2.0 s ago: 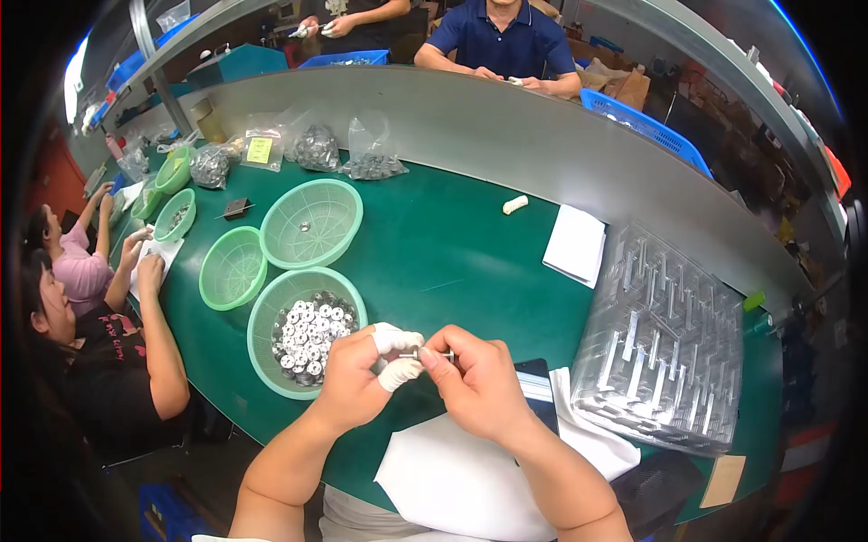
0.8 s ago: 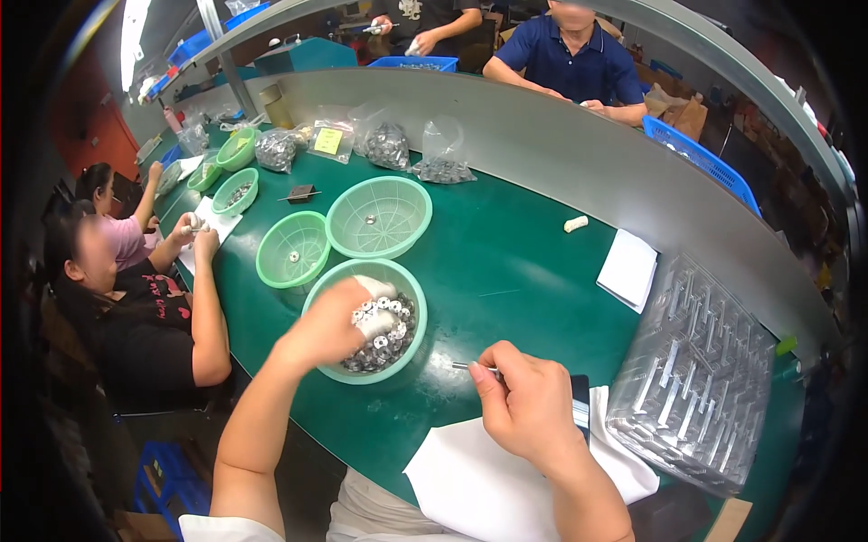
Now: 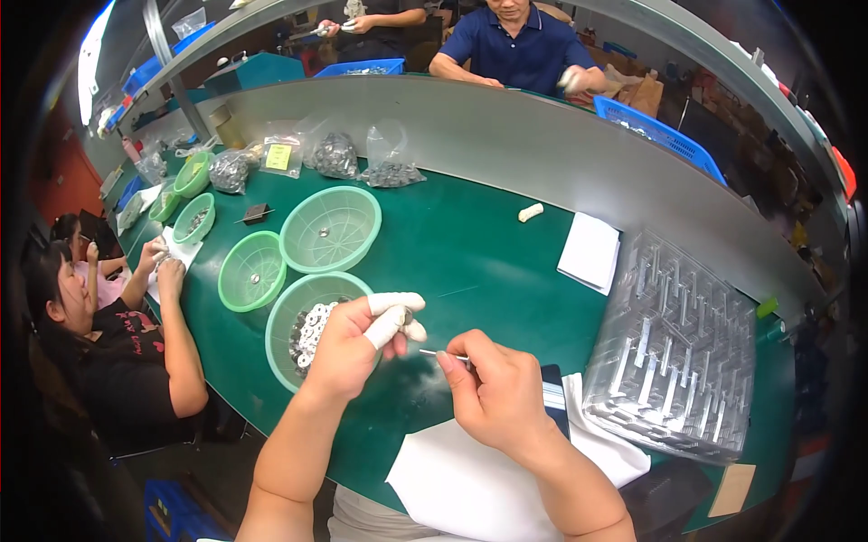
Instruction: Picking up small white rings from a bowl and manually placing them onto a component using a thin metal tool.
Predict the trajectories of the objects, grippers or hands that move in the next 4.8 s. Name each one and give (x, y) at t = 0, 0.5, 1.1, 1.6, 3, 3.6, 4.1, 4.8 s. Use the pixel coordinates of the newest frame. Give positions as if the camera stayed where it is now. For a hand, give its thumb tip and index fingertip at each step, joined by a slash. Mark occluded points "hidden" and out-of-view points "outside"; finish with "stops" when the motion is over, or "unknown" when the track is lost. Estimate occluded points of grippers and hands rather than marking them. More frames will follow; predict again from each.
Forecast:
small silvery-white ring: (407, 317) (432, 338) (435, 349) (431, 351) (434, 366) (315, 246) (354, 236) (354, 236)
left hand: (399, 314)/(416, 302) (422, 354)/(438, 324) (431, 361)/(438, 328) (427, 352)/(436, 355) (446, 379)/(432, 352) (329, 249)/(321, 246) (355, 353)/(362, 324) (343, 346)/(341, 338)
right hand: (446, 357)/(456, 363) (454, 348)/(461, 352) (459, 346)/(466, 360) (449, 349)/(458, 361) (442, 355)/(457, 377) (458, 343)/(470, 358) (447, 352)/(459, 364) (445, 350)/(457, 362)

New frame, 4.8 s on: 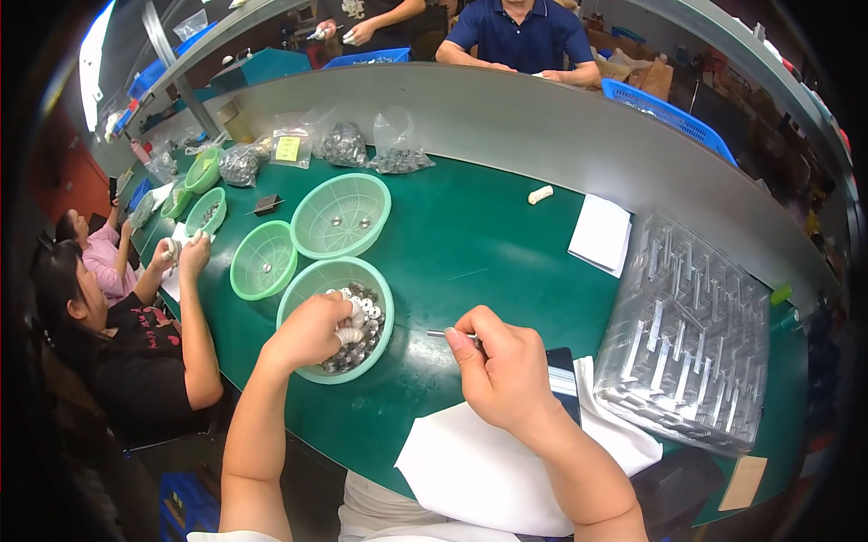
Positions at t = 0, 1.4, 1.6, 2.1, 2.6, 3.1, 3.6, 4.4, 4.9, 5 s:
thin metal pin tool: (449, 335) (468, 322) (470, 321) (458, 335) (449, 339) (458, 345) (447, 352) (368, 486) (355, 466) (341, 423)
small silvery-white ring: hidden (449, 312) (449, 315) (433, 338) (426, 340) (440, 351) (427, 354) hidden hidden hidden
left hand: (353, 331)/(351, 323) (436, 348)/(436, 292) (444, 348)/(443, 299) (450, 350)/(439, 319) (444, 351)/(426, 341) (462, 370)/(438, 338) (448, 366)/(429, 351) (341, 492)/(335, 478) (267, 443)/(261, 448) (264, 408)/(265, 420)
right hand: (453, 331)/(465, 344) (470, 320)/(478, 330) (476, 317)/(483, 327) (462, 323)/(468, 346) (452, 329)/(463, 352) (459, 331)/(468, 355) (448, 337)/(459, 362) (362, 496)/(395, 500) (355, 473)/(388, 478) (337, 433)/(366, 446)

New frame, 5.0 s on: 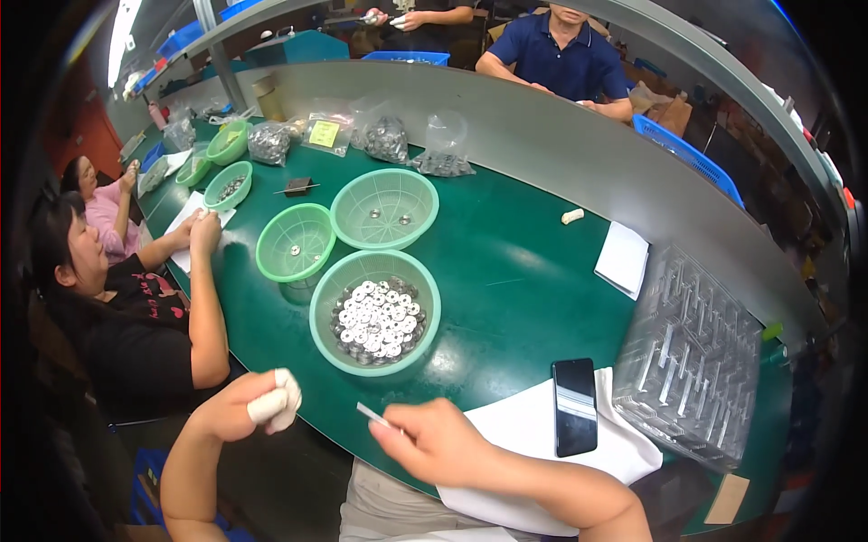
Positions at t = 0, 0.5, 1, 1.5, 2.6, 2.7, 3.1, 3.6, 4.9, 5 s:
thin metal pin tool: (378, 419) (419, 406) (416, 405) (419, 388) (417, 387) (416, 387) (418, 387) (416, 386) (481, 323) (477, 325)
small silvery-white ring: hidden hidden hidden hidden hidden hidden hidden (353, 287) (466, 308) (465, 311)
left hand: (290, 399)/(287, 412) (335, 175)/(340, 182) (340, 118)/(344, 123) (372, 333)/(379, 286) (366, 337)/(381, 298) (374, 328)/(390, 287) (355, 327)/(369, 304) (367, 302)/(371, 283) (457, 308)/(476, 295) (457, 311)/(476, 297)
right hand: (376, 428)/(402, 443) (413, 410)/(429, 422) (413, 409)/(428, 423) (417, 397)/(431, 415) (414, 395)/(428, 414) (414, 394)/(429, 413) (416, 393)/(430, 413) (416, 394)/(428, 412) (484, 339)/(483, 357) (481, 342)/(476, 354)

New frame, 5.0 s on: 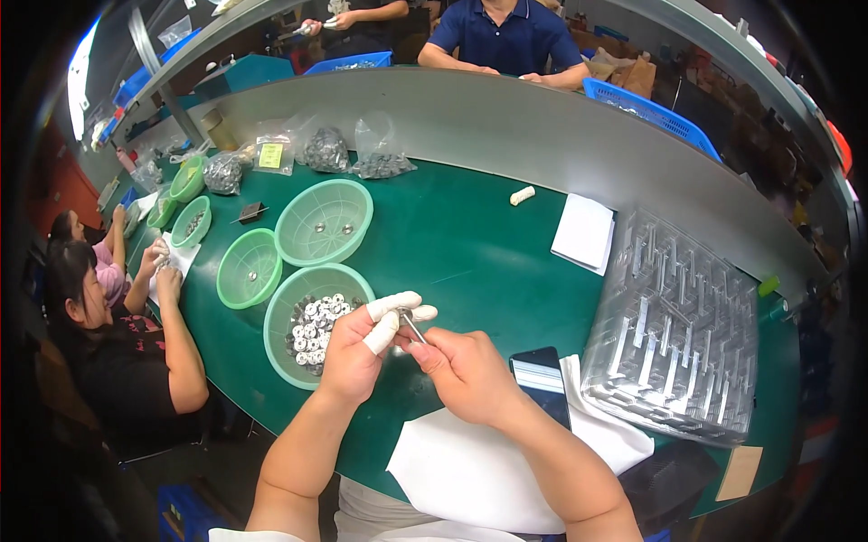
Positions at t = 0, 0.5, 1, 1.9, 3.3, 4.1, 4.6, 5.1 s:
thin metal pin tool: (414, 329) (416, 335) (428, 348) (415, 344) (424, 375) (429, 351) (439, 355) (442, 355)
small silvery-white ring: (403, 316) (407, 321) (406, 343) (399, 332) (406, 371) (418, 355) (425, 360) (433, 362)
left hand: (393, 317)/(414, 300) (402, 331)/(416, 300) (413, 355)/(416, 325) (389, 331)/(400, 314) (423, 393)/(410, 375) (437, 370)/(416, 360) (442, 381)/(421, 351) (427, 369)/(413, 364)
right hand: (416, 346)/(419, 359) (415, 350)/(436, 366) (449, 326)/(465, 377) (424, 355)/(449, 383) (439, 371)/(472, 400) (434, 339)/(453, 358) (440, 336)/(449, 361) (441, 339)/(455, 359)

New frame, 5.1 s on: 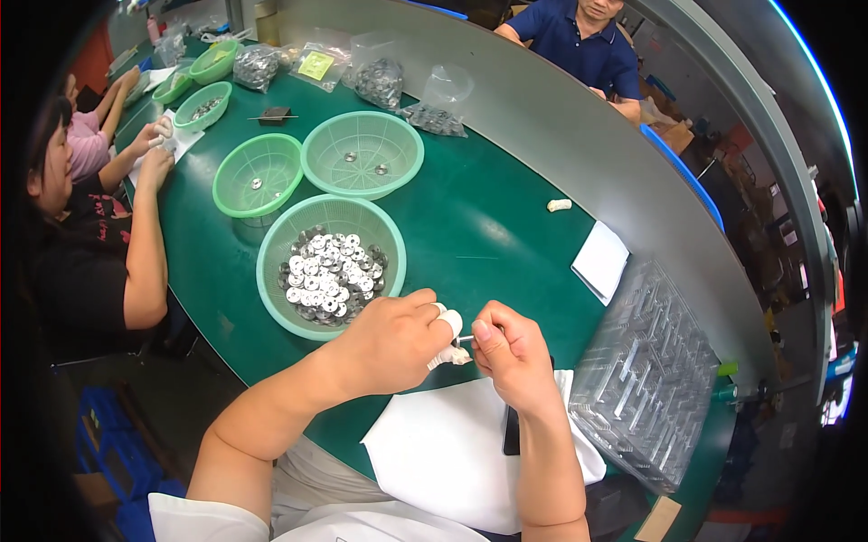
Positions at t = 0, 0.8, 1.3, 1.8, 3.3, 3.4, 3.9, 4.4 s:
thin metal pin tool: (468, 337) hidden hidden (363, 450) (370, 363) (370, 359) (375, 358) (387, 359)
small silvery-white ring: (454, 341) (459, 346) hidden hidden (357, 343) (362, 347) (369, 352) (376, 357)
left hand: (443, 346)/(434, 338) (476, 378)/(446, 340) (354, 393)/(348, 383) (329, 439)/(319, 430) (342, 328)/(379, 324) (348, 343)/(384, 329) (359, 353)/(388, 329) (372, 371)/(391, 325)
right hand: (474, 321)/(479, 345) (478, 320)/(447, 339) (392, 388)/(408, 399) (361, 460)/(392, 479) (381, 374)/(385, 388) (383, 371)/(388, 383) (388, 372)/(396, 385) (394, 371)/(404, 380)

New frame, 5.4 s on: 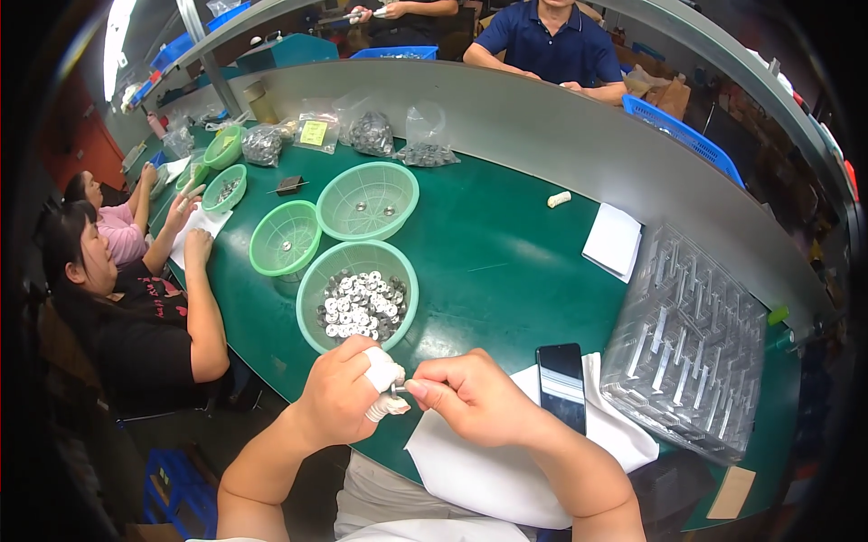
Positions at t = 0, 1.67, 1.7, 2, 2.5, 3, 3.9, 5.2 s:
thin metal pin tool: (403, 389) (419, 398) (421, 400) (428, 408) (439, 419) (449, 429) (400, 363) (404, 367)
small silvery-white ring: (393, 389) (408, 400) (410, 403) (405, 412) hidden hidden hidden hidden
left hand: (405, 398)/(399, 374) (419, 425)/(400, 385) (424, 433)/(403, 387) (420, 442)/(397, 393) (356, 441)/(348, 428) (290, 411)/(283, 415) (316, 95)/(319, 110) (409, 143)/(409, 144)
right hand: (409, 388)/(429, 409) (420, 389)/(433, 417) (423, 391)/(439, 422) (417, 394)/(437, 427) (377, 438)/(390, 450) (460, 448)/(483, 453) (392, 364)/(403, 382) (393, 368)/(406, 384)

